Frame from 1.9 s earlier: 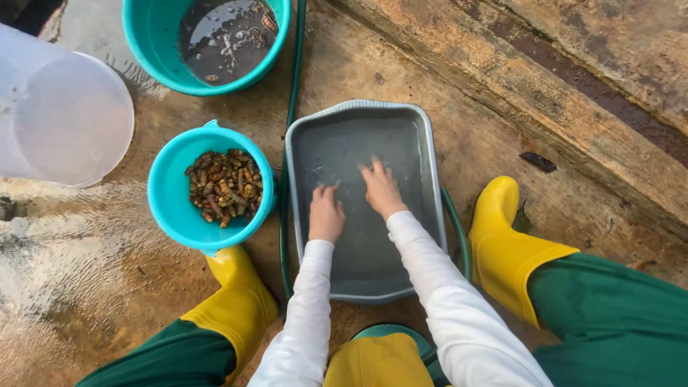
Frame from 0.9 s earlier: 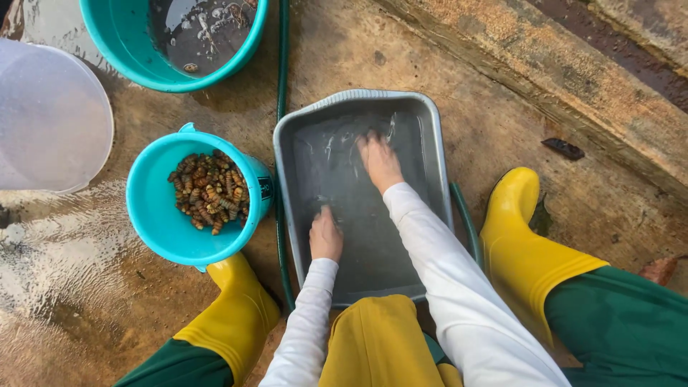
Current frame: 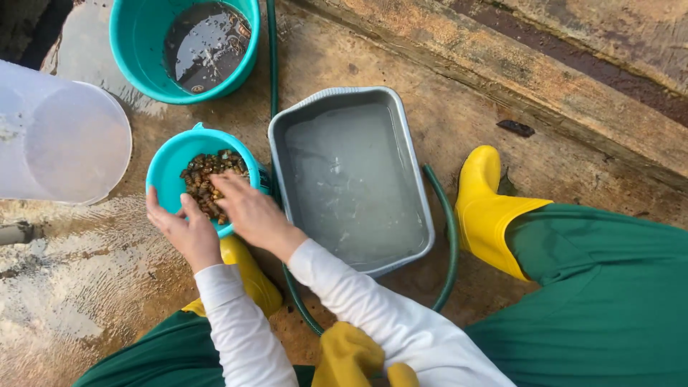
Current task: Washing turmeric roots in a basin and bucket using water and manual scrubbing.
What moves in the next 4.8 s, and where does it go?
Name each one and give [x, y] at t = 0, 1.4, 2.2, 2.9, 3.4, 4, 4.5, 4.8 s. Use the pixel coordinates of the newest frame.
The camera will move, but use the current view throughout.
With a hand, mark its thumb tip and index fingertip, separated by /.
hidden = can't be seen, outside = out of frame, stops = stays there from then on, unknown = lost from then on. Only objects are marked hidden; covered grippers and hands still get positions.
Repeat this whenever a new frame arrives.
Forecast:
left hand: [189, 194]/[158, 184] [351, 256]/[351, 250] [350, 244]/[348, 240] [262, 201]/[258, 193] [217, 215]/[206, 204] [236, 205]/[231, 198] [247, 210]/[241, 203] [238, 216]/[234, 210]
right hand: [228, 200]/[224, 176] [373, 222]/[379, 209] [343, 213]/[336, 205] [311, 199]/[314, 193] [329, 199]/[324, 183] [334, 234]/[329, 224] [332, 265]/[331, 258] [272, 234]/[280, 220]

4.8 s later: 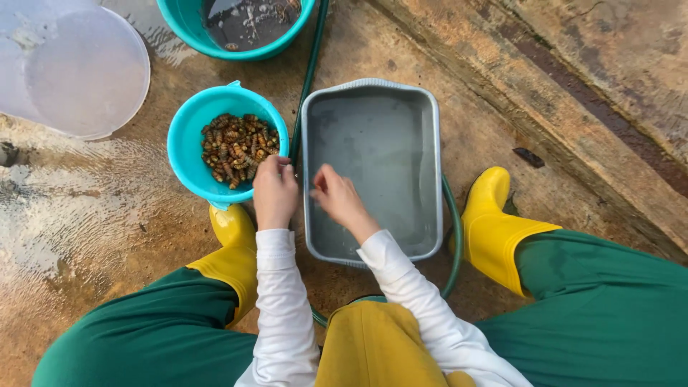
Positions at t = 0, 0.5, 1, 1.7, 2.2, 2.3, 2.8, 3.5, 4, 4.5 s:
gray rectangular basin: [372, 172] [372, 172] [369, 164] [379, 187] [383, 197] [382, 197] [380, 201] [381, 210] [387, 213] [385, 216]
left hand: [288, 167]/[284, 162] [289, 189]/[284, 184] [311, 216]/[298, 204] [301, 228]/[294, 219] [305, 229]/[294, 222] [305, 230]/[294, 223] [303, 242]/[293, 234] [300, 249]/[291, 242] [306, 231]/[297, 231] [303, 222]/[289, 208]
right hand: [309, 194]/[319, 183] [420, 189]/[436, 170] [433, 213]/[447, 196] [450, 231]/[463, 220] [459, 230]/[474, 215] [459, 231]/[474, 214] [457, 235]/[473, 219] [466, 219]/[482, 207] [483, 202]/[493, 196] [483, 192]/[478, 195]

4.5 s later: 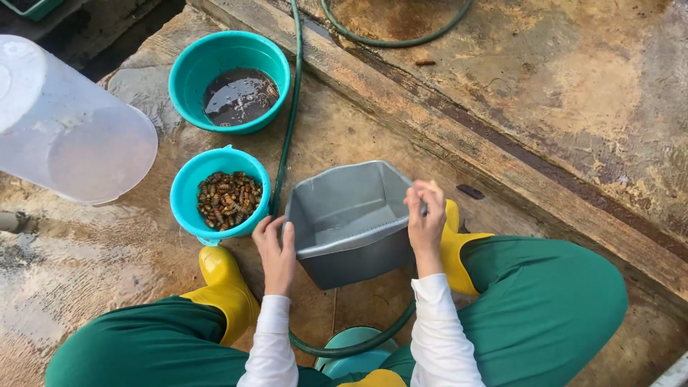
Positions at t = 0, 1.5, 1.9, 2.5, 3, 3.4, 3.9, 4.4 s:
gray rectangular basin: [350, 223] [317, 218] [338, 172] [345, 193] [345, 196] [334, 196] stops
small turquoise bucket with handle: [220, 193] [220, 193] [220, 193] [220, 193] [220, 197] [207, 193] [206, 205] [206, 205]
green garden hose: [406, 315] [406, 315] [406, 315] [406, 315] [406, 315] [395, 258] [355, 243] [303, 283]
pile of turmeric roots: [229, 200] [229, 200] [229, 200] [229, 200] [225, 202] [214, 198] [214, 211] [214, 211]
left hand: [290, 228]/[278, 221] [245, 248]/[259, 261] [295, 226]/[279, 217] [307, 249]/[292, 235] [240, 224]/[229, 244] [240, 222]/[235, 234] [302, 236]/[295, 235] [350, 268]/[336, 248]
right hand: [410, 191]/[409, 197] [291, 133]/[300, 141] [381, 174]/[388, 184] [388, 245]/[406, 215] [390, 246]/[407, 217] [407, 260]/[423, 242] [398, 223]/[403, 205] [351, 240]/[350, 231]

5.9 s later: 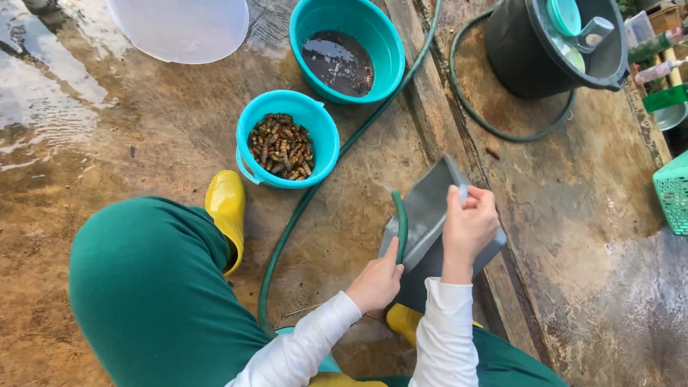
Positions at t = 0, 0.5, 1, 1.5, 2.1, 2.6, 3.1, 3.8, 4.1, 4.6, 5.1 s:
gray rectangular basin: [439, 229] [438, 224] [388, 204] [384, 220] stops
small turquoise bucket with handle: [287, 139] [287, 139] [287, 139] [287, 139] [290, 137] [294, 146] [366, 157] [383, 184] [386, 184] [407, 173] [357, 155]
green garden hose: [400, 247] [398, 245] [396, 242] [392, 266] [402, 266] [387, 270] [376, 310] stops
pile of turmeric roots: [282, 146] [282, 146] [282, 146] [282, 146] [289, 145] [292, 149] [377, 158] [389, 247] [397, 247] [438, 249] [438, 249]
left hand: [401, 266]/[391, 236] [397, 264]/[387, 234] [388, 257]/[385, 232] [387, 285]/[381, 262] [278, 169]/[245, 170] [274, 187]/[267, 179] [313, 192]/[303, 152] [333, 214]/[351, 187] [331, 216]/[355, 194] [343, 219]/[361, 203] [299, 177]/[288, 149]
right hand: [454, 187]/[468, 191] [445, 181]/[459, 183] [413, 277]/[418, 280] [396, 266]/[390, 266] [392, 271]/[398, 261] [374, 281]/[382, 273] [389, 199]/[412, 176] [374, 216]/[387, 204] [379, 210]/[391, 199] [403, 189]/[413, 174] [384, 213]/[401, 194]

